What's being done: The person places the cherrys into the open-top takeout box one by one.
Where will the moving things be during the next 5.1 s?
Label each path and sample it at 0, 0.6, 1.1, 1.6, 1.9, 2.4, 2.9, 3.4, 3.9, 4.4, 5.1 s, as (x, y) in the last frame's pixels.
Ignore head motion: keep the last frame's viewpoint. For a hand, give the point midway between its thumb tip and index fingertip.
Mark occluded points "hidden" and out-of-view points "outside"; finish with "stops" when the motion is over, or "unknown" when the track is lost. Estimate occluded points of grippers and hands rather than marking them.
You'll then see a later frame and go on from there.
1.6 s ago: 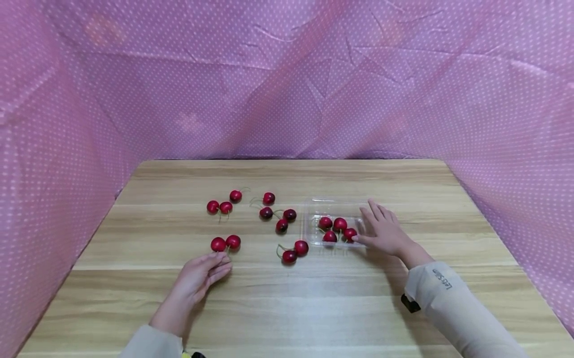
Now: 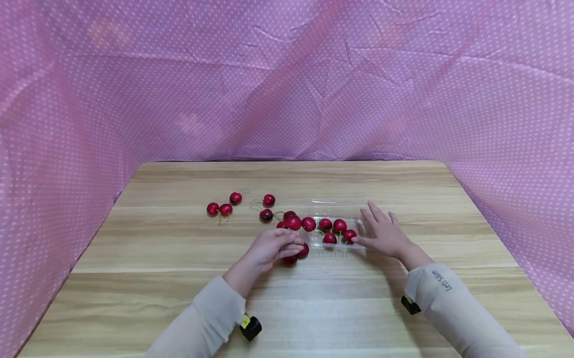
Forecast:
pair of red cherries: (301, 224) (315, 220) (321, 219) (334, 218) (340, 218) (344, 219) (343, 218) (347, 218) (355, 223) stops
left hand: (294, 234) (307, 229) (313, 226) (325, 225) (329, 224) (333, 225) (332, 223) (330, 221) (325, 221) (311, 220) (291, 222)

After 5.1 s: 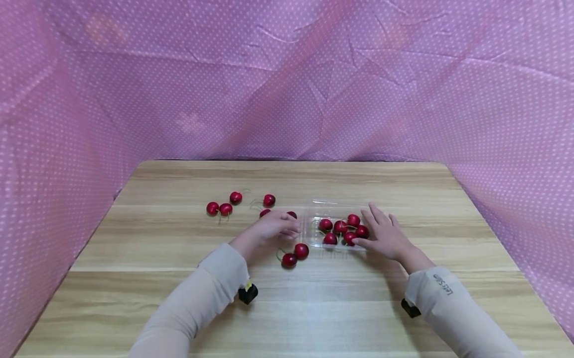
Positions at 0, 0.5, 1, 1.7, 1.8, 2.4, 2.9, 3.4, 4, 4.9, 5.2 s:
pair of red cherries: (295, 256) (295, 256) (295, 256) (297, 256) (297, 256) (296, 253) (298, 252) (299, 261) (296, 253) (304, 233) (313, 228)
left hand: (295, 226) (283, 232) (276, 239) (275, 251) (275, 253) (276, 253) (276, 255) (279, 249) (276, 241) (283, 223) (292, 220)

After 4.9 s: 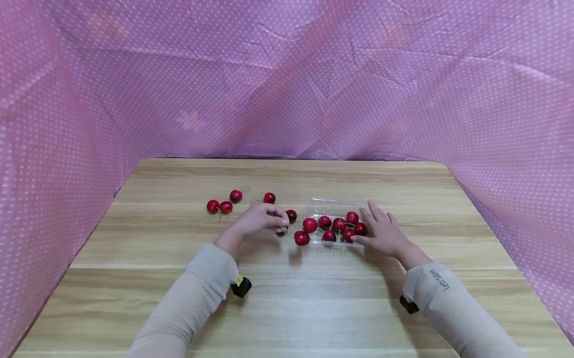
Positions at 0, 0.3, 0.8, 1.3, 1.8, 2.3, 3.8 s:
pair of red cherries: (306, 232) (315, 227) (330, 226) (340, 222) (344, 220) stops
left hand: (284, 222) (293, 219) (310, 217) (322, 214) (328, 212) (327, 215) (302, 204)

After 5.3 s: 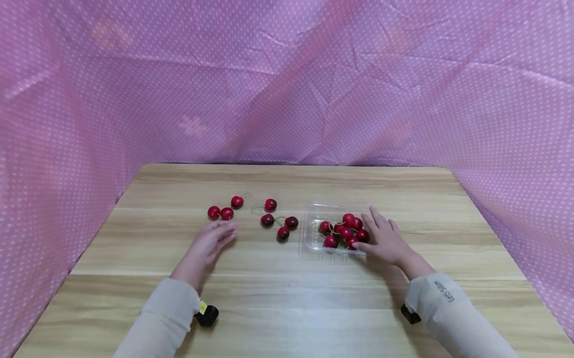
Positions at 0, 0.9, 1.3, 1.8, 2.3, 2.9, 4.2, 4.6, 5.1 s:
pair of red cherries: (221, 213) (221, 213) (220, 212) (218, 213) (226, 205) (247, 203) (307, 209) (319, 211) (326, 212)
left hand: (230, 223) (221, 220) (221, 219) (215, 219) (222, 218) (240, 217) (298, 220) (311, 220) (319, 219)

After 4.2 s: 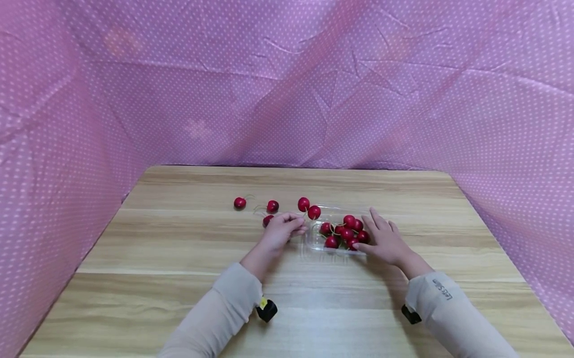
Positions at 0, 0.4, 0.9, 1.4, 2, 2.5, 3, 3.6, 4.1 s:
pair of red cherries: (309, 209) (320, 211) (327, 212) (329, 222) stops
left hand: (300, 219) (312, 220) (320, 219) (322, 220) (320, 219) (310, 218) (282, 212) (255, 212) (249, 210)

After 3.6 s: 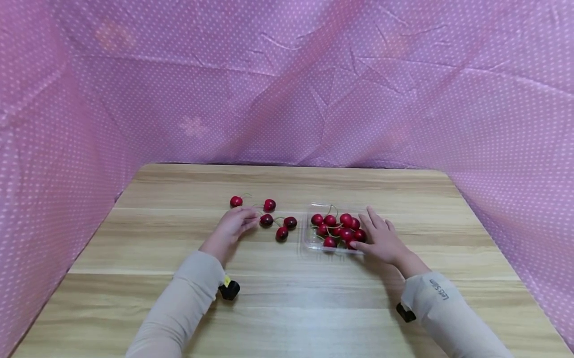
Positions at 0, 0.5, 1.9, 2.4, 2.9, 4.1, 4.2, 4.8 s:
pair of dark red cherries: (268, 213) (268, 213) (262, 208) (280, 206) (299, 211) (318, 232) (319, 233) (327, 237)
left hand: (252, 211) (246, 209) (246, 199) (262, 194) (280, 197) (307, 214) (310, 215) (320, 221)

